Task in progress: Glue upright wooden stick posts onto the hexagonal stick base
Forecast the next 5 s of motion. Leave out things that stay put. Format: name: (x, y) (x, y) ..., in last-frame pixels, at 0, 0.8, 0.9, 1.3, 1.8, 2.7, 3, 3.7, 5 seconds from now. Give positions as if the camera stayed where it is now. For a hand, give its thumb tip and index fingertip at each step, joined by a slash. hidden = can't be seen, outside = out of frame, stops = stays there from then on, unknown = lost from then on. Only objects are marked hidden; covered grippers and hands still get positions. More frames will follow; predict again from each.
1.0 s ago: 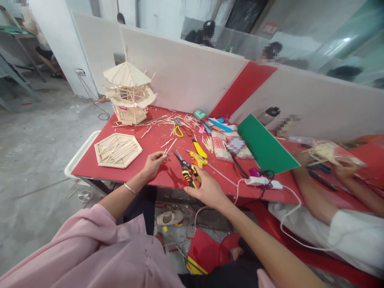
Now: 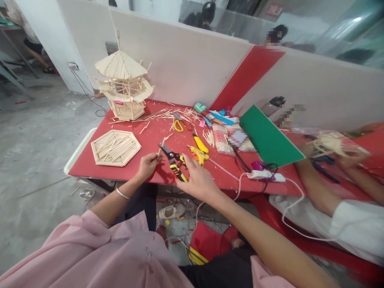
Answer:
black and yellow snips: (173, 161) (173, 160) (173, 160) (177, 160) (179, 162) (179, 166) (180, 165) (165, 138) (161, 149)
thin wooden stick: (161, 147) (165, 147) (165, 147) (153, 149) (172, 146) (169, 148) (166, 145) hidden hidden
left hand: (163, 158)/(163, 159) (164, 157)/(164, 159) (164, 157)/(165, 159) (158, 151)/(160, 152) (171, 152)/(165, 160) (165, 155)/(159, 163) (164, 151)/(162, 157) unknown
right hand: (178, 179)/(182, 155) (174, 178)/(180, 156) (175, 178)/(181, 157) (179, 178)/(180, 158) (181, 182)/(180, 160) (182, 184)/(176, 162) (180, 181)/(177, 162) (163, 144)/(166, 146) (161, 162)/(164, 152)

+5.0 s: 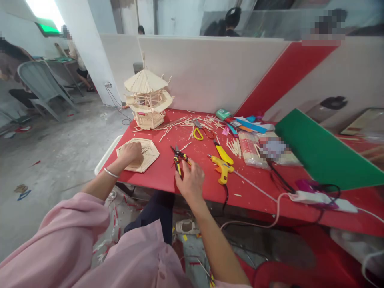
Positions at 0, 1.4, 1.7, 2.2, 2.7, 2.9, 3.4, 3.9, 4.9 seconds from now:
black and yellow snips: (179, 158) hidden (179, 144) stops
bundle of wooden sticks: (141, 151) (171, 148) (165, 147) (164, 145) (168, 146) (168, 147) (165, 146) (170, 148) (168, 143)
left hand: (140, 157)/(138, 149) (180, 156)/(179, 155) (174, 153)/(174, 152) (175, 149)/(174, 152) (177, 154)/(176, 154) (177, 153)/(176, 154) (176, 148)/(175, 152) (179, 154)/(175, 157) (176, 146)/(174, 155)
right hand: (179, 171)/(182, 160) (176, 149)/(177, 147) (173, 147)/(172, 150) (185, 144)/(182, 148) (172, 146)/(172, 152) (176, 146)/(177, 154) (192, 142)/(191, 151) (180, 142)/(180, 146) (189, 138)/(186, 144)

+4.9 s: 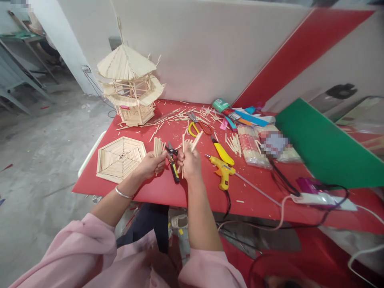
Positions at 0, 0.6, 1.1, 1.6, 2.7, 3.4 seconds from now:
bundle of wooden sticks: (158, 152) (160, 154) (173, 152) (174, 153) stops
left hand: (169, 152)/(167, 160) (171, 152)/(173, 162) (168, 154)/(171, 169) (173, 153)/(171, 166) (171, 153)/(167, 170) (172, 153)/(168, 171)
right hand: (186, 141)/(181, 147) (179, 143)/(178, 150) (168, 150)/(168, 157) (171, 148)/(174, 157) (168, 151)/(171, 158) (168, 150)/(172, 159)

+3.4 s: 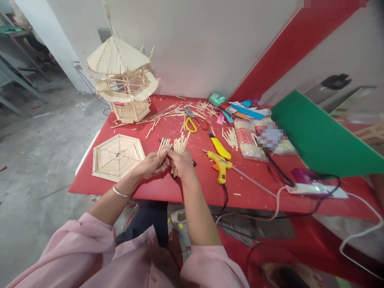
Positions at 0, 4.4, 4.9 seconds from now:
bundle of wooden sticks: (173, 150) (153, 165) (147, 148)
right hand: (163, 146)/(168, 155) (155, 154)/(152, 141) (182, 146)/(177, 142)

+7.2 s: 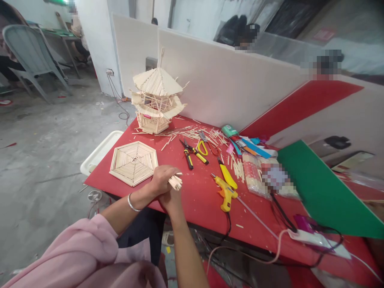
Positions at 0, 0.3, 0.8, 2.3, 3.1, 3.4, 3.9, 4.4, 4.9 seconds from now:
hexagonal stick base: (134, 162) (134, 162) (147, 168) (165, 178) stops
bundle of wooden sticks: (175, 183) (175, 183) (158, 174) (159, 138) (157, 135) (155, 144) (155, 145) (151, 148) (151, 148)
thin wooden stick: hidden hidden hidden hidden (183, 149) (187, 162) (192, 174) (182, 161) hidden
thin wooden stick: hidden hidden hidden hidden (184, 153) (186, 166) (188, 172) (180, 161) hidden
thin wooden stick: hidden hidden hidden hidden (186, 153) (189, 165) (191, 172) (181, 161) hidden
left hand: (180, 180)/(180, 179) (178, 180)/(179, 179) (175, 167)/(174, 171) (170, 141)/(170, 145) (159, 142)/(155, 142) (156, 148)/(153, 146) (160, 147)/(157, 145) (183, 169)/(183, 170) (184, 173)/(181, 175)
right hand: (160, 182)/(159, 175) (157, 180)/(156, 172) (172, 181)/(169, 176) (167, 151)/(166, 152) (181, 156)/(181, 160) (184, 172)/(183, 174) (187, 178)/(184, 178) (176, 172)/(172, 176) (183, 166)/(179, 160)

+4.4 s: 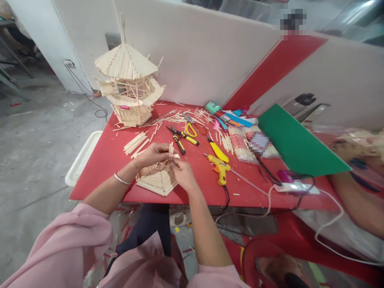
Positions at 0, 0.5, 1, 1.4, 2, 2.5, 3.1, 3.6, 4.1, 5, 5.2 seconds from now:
hexagonal stick base: (158, 174) (158, 174) (158, 174) (158, 174) (158, 174) (158, 174) (161, 168) (157, 156) stops
thin wooden stick: (172, 150) hidden hidden hidden (186, 157) (199, 181) stops
thin wooden stick: (170, 150) hidden hidden hidden (186, 156) (190, 155) (187, 147) (191, 164) (183, 168) (188, 165) (187, 159)
thin wooden stick: (172, 150) hidden hidden hidden (187, 156) (192, 157) (188, 148) (192, 164) (198, 180) hidden hidden
left hand: (175, 157)/(175, 158) (177, 161)/(175, 164) (179, 160)/(177, 162) (180, 160)/(176, 166) (184, 167)/(180, 173) (182, 164)/(175, 169) (185, 158)/(176, 164) (191, 174)/(180, 179) (184, 171)/(176, 174) (190, 175)/(185, 170) (188, 167)/(183, 167)
right hand: (169, 162)/(166, 166) (174, 154)/(170, 148) (178, 151)/(175, 149) (176, 153)/(175, 147) (194, 146)/(194, 145) (206, 163)/(206, 161) (173, 189)/(177, 174) (191, 166)/(188, 166) (199, 178)/(196, 181) (219, 177)/(222, 172) (222, 178)/(227, 173)

